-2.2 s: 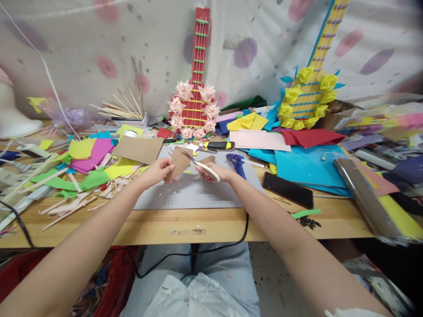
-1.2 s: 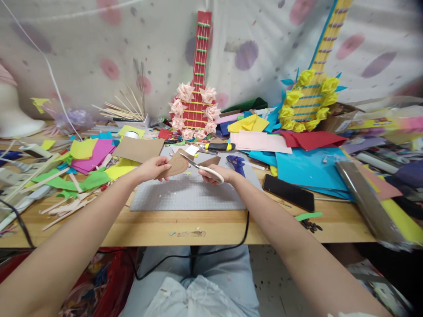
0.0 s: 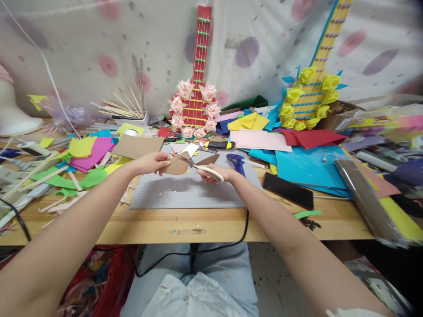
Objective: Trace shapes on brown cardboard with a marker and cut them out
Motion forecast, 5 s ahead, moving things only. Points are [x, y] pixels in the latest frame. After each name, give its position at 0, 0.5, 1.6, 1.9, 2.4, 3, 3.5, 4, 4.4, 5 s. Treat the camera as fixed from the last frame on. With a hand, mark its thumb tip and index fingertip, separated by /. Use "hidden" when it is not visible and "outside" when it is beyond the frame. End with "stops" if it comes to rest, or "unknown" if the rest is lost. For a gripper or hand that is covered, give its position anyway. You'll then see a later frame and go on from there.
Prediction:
brown cardboard cutout: [175, 166] [173, 165] [174, 156] stops
left hand: [174, 167]/[170, 167] [170, 159]/[168, 157] [184, 158]/[182, 156] [186, 160]/[184, 158] [185, 160]/[185, 158] [184, 163]/[185, 159] [184, 165]/[185, 160] [184, 167]/[186, 163] [185, 165]/[187, 161] [185, 164]/[187, 159]
right hand: [196, 176]/[206, 180] [196, 176]/[207, 181] [190, 165]/[197, 178] [192, 166]/[200, 179] [191, 168]/[200, 179] [191, 171]/[202, 181] [195, 174]/[206, 181] [197, 174]/[208, 183] [196, 171]/[204, 182] [193, 170]/[203, 180]

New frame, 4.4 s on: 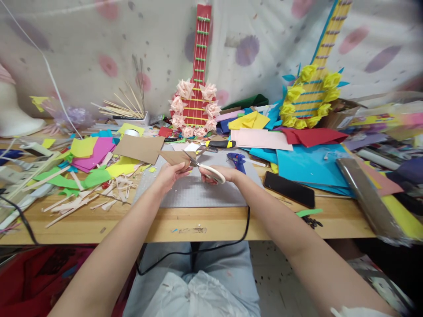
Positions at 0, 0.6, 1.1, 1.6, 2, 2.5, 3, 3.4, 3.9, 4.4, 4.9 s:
brown cardboard cutout: [176, 158] [177, 158] [178, 157] [180, 157] [182, 153] [183, 152] [184, 153] [184, 154] [182, 156] [184, 159] [185, 161]
left hand: [186, 165]/[188, 160] [186, 163]/[188, 159] [185, 164]/[188, 160] [180, 160]/[180, 158] [180, 155]/[183, 152] [184, 156]/[184, 150] [185, 161]/[183, 151] [187, 162]/[186, 152] [184, 164]/[184, 155] [187, 169]/[187, 158] [188, 171]/[189, 161]

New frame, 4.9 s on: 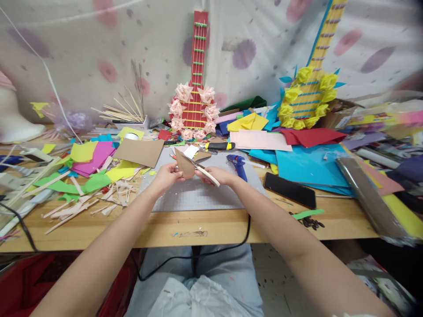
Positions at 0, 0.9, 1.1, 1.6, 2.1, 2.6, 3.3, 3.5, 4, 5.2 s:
white-handled scissors: [200, 169] [200, 170] [201, 170] [201, 170] [204, 161] [194, 164] [200, 163] [201, 162] [203, 161] [200, 166]
brown cardboard cutout: [185, 165] [188, 169] [189, 170] [190, 171] [179, 172] [183, 168] [191, 161] [193, 159] [192, 164] [169, 160]
left hand: [188, 174]/[188, 164] [188, 179]/[192, 168] [189, 179]/[192, 168] [190, 180]/[194, 168] [179, 180]/[181, 168] [182, 175]/[184, 166] [185, 174]/[186, 161] [185, 175]/[186, 160] [187, 172]/[184, 161] [177, 165]/[175, 161]
right hand: [193, 174]/[204, 183] [193, 174]/[204, 183] [193, 173]/[204, 182] [194, 173]/[205, 182] [195, 162]/[201, 172] [187, 172]/[189, 169] [196, 170]/[198, 168] [196, 168]/[198, 168] [194, 169]/[198, 168] [192, 170]/[200, 167]

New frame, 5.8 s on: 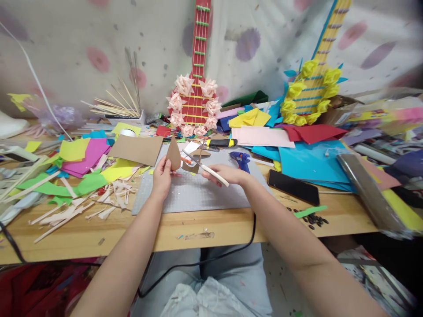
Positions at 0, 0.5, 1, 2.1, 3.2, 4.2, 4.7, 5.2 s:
white-handled scissors: [206, 168] [202, 173] [204, 172] [204, 173] [216, 174] [203, 174] [208, 168] [210, 168]
brown cardboard cutout: [174, 154] [175, 158] [177, 159] [178, 160] [175, 169] [169, 160] [176, 155] [178, 155]
left hand: [172, 159]/[172, 155] [177, 161]/[174, 162] [178, 162]/[175, 163] [179, 162]/[176, 163] [166, 167]/[173, 161] [178, 162]/[178, 162] [188, 158]/[189, 156] [189, 159]/[192, 156]
right hand: [200, 176]/[209, 180] [196, 180]/[208, 184] [199, 181]/[211, 183] [198, 180]/[211, 183] [214, 177]/[224, 189] [197, 183]/[207, 185] [205, 172]/[208, 184] [205, 172]/[209, 184]

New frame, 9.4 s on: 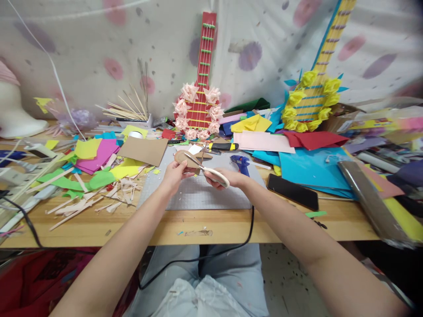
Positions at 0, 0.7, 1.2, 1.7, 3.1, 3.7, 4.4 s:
right hand: [203, 173]/[211, 183] [206, 169]/[209, 183] [206, 170]/[213, 181] [205, 172]/[215, 182] [208, 167]/[209, 183] [208, 169]/[210, 181] [206, 161]/[210, 175]

